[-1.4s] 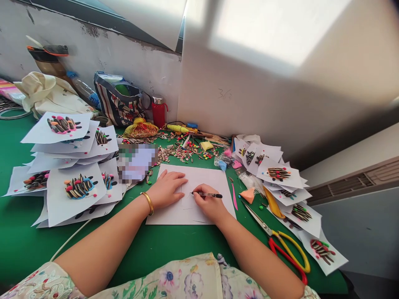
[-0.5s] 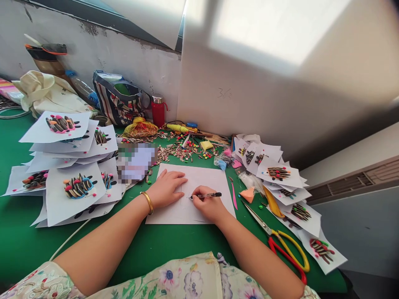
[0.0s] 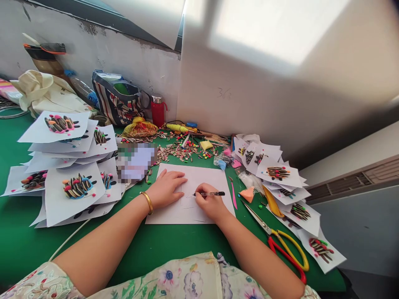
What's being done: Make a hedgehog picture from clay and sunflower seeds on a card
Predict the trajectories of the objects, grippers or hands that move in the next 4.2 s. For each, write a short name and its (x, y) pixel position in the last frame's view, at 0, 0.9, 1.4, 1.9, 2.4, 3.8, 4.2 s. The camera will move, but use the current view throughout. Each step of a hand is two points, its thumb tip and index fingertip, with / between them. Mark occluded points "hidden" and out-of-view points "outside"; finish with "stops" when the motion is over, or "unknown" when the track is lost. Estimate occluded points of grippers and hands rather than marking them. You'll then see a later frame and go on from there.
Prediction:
black pen: (209, 194) (208, 192) (209, 192) (208, 191) (209, 193) (213, 187) (220, 190)
right hand: (198, 194)/(196, 195) (197, 191)/(195, 192) (198, 191)/(196, 192) (198, 191)/(196, 192) (198, 194)/(196, 196) (205, 186)/(202, 185) (209, 190)/(208, 192)

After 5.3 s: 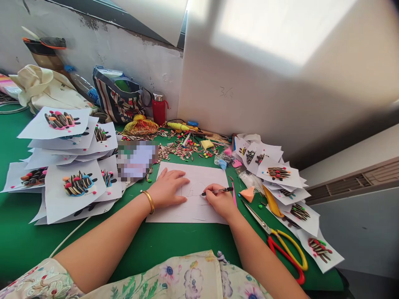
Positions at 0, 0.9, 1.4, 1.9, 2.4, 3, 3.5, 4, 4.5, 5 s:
right hand: (208, 192)/(204, 193) (213, 188)/(211, 191) (212, 188)/(210, 191) (211, 189)/(210, 192) (202, 194)/(200, 196) (202, 194)/(199, 197) (203, 194)/(200, 197) (203, 193)/(201, 195) (209, 190)/(207, 193) (208, 191)/(206, 194)

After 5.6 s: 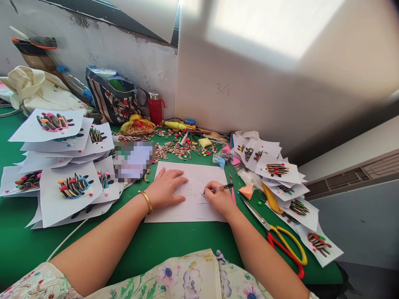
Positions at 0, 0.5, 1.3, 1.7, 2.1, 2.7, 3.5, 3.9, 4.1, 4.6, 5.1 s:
black pen: (218, 189) (219, 189) (213, 193) (205, 197) (204, 197) (209, 194) (207, 194) (210, 192) (208, 194) (206, 195) (210, 192)
right hand: (207, 190)/(205, 193) (207, 190)/(206, 193) (199, 191)/(197, 190) (194, 196)/(190, 196) (193, 196)/(189, 195) (197, 192)/(193, 192) (196, 192)/(192, 192) (199, 189)/(196, 187) (198, 192)/(194, 192) (195, 194)/(191, 195) (199, 190)/(195, 190)

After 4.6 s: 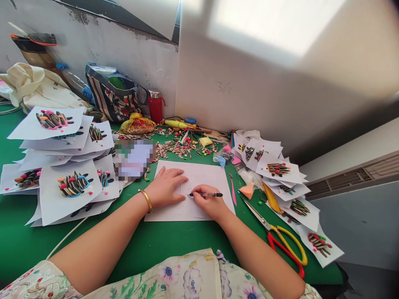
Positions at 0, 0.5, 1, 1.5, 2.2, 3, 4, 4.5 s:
right hand: (195, 193)/(191, 195) (199, 189)/(195, 189) (200, 186)/(197, 187) (196, 191)/(193, 193) (199, 186)/(196, 186) stops

